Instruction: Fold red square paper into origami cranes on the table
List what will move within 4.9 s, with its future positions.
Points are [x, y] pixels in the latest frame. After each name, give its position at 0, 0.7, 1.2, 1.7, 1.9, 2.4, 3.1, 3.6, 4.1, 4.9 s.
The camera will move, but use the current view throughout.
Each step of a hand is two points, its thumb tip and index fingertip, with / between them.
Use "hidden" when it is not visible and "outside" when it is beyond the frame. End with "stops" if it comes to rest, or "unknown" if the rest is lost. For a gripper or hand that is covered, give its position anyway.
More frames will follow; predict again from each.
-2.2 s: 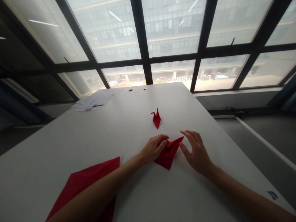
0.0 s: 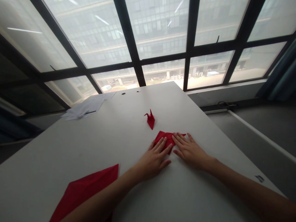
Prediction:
partly folded red origami paper: [168, 140] [167, 141] [166, 142] [165, 141] [171, 149] [171, 153] [171, 154] [171, 154] [173, 153] [172, 142]
left hand: [170, 162]/[173, 145] [170, 157]/[171, 140] [168, 152]/[166, 139] [162, 145]/[159, 134] [166, 150]/[168, 145] [166, 152]/[169, 143] [167, 152]/[170, 143] [167, 152]/[171, 144] [167, 153]/[170, 142] [161, 142]/[158, 128]
right hand: [173, 152]/[171, 138] [172, 148]/[172, 142] [170, 151]/[169, 140] [171, 150]/[168, 140] [174, 142]/[173, 148] [174, 147]/[168, 141] [173, 146]/[167, 139] [170, 143]/[165, 137] [174, 133]/[171, 132] [174, 140]/[172, 137]

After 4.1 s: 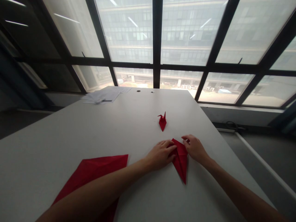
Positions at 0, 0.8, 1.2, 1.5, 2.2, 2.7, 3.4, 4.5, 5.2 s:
partly folded red origami paper: [180, 158] [182, 147] [187, 132] [178, 143] [176, 147] [177, 143] [175, 144] [180, 146] [180, 154]
left hand: [175, 156]/[180, 147] [171, 144]/[171, 131] [169, 141]/[167, 128] [171, 147]/[176, 138] [176, 160]/[176, 147] [175, 152]/[175, 153] [172, 152]/[179, 151] [173, 152]/[175, 149] [172, 152]/[176, 151]
right hand: [184, 140]/[181, 138] [185, 146]/[182, 143] [190, 136]/[190, 135] [181, 147]/[178, 144] [185, 148]/[178, 149] [182, 153]/[180, 151] [180, 146]/[176, 145] [186, 140]/[185, 136] [183, 146]/[179, 144]

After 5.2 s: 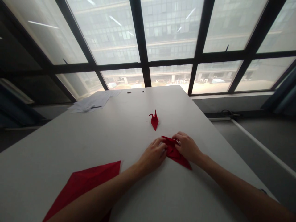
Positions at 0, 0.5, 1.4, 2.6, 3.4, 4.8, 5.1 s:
partly folded red origami paper: [174, 152] [174, 153] [169, 147] [175, 152] [176, 149] [170, 141] [170, 140]
left hand: [166, 151]/[169, 150] [166, 150]/[169, 146] [166, 150]/[164, 136] [167, 149]/[169, 138] [164, 149]/[164, 149] [168, 153]/[165, 142] [166, 145]/[167, 147]
right hand: [177, 143]/[172, 142] [170, 146]/[171, 150] [164, 163]/[168, 147] [177, 141]/[174, 141] [180, 138]/[179, 139] [179, 146]/[175, 145] [179, 146]/[176, 145]

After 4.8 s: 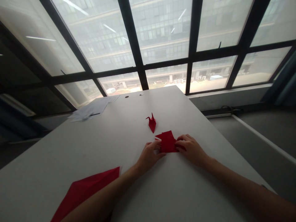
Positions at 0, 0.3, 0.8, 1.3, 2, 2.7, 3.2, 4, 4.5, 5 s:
partly folded red origami paper: [168, 142] [169, 142] [168, 143] [168, 144] [167, 147] [168, 146] [165, 148] [173, 151] [174, 151] [172, 151]
left hand: [167, 155]/[164, 144] [164, 147]/[165, 149] [167, 157]/[166, 147] [166, 151]/[167, 148] [162, 141]/[165, 149] [165, 138]/[170, 139] [163, 139]/[169, 140] [168, 150]/[175, 147] [170, 152]/[175, 146] [172, 158]/[175, 144]
right hand: [177, 147]/[174, 146] [177, 147]/[174, 146] [178, 146]/[173, 146] [177, 148]/[172, 149] [176, 149]/[171, 150] [175, 150]/[170, 150] [176, 150]/[170, 151] [184, 138]/[178, 136] [182, 144]/[179, 143] [170, 165]/[170, 145]

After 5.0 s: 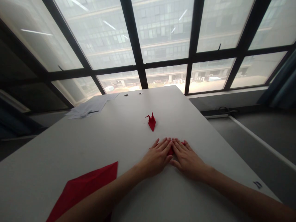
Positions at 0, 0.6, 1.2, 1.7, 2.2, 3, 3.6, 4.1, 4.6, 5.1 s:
partly folded red origami paper: [171, 149] [170, 149] [165, 147] [169, 146] stops
left hand: [171, 156]/[174, 143] [174, 164]/[175, 144] [165, 158]/[155, 141] [176, 168]/[174, 147] [177, 170]/[179, 149] [167, 152]/[171, 145] [165, 150]/[170, 144] [169, 155]/[172, 146] [166, 148]/[169, 145] [177, 164]/[179, 146]
right hand: [169, 163]/[169, 144] [173, 157]/[169, 140] [171, 161]/[170, 143] [184, 140]/[181, 132] [173, 157]/[170, 141] [172, 155]/[169, 151] [175, 152]/[169, 151] [175, 154]/[170, 150] [178, 145]/[178, 147] [180, 142]/[178, 141]

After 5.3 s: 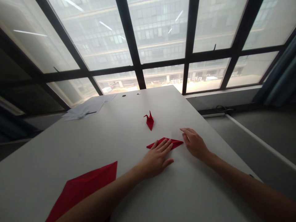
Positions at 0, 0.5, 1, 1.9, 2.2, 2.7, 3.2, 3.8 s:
partly folded red origami paper: [166, 144] [166, 144] [167, 144] [168, 144] [168, 146] [170, 151] stops
right hand: [183, 134]/[178, 129] [176, 155]/[183, 137] unknown

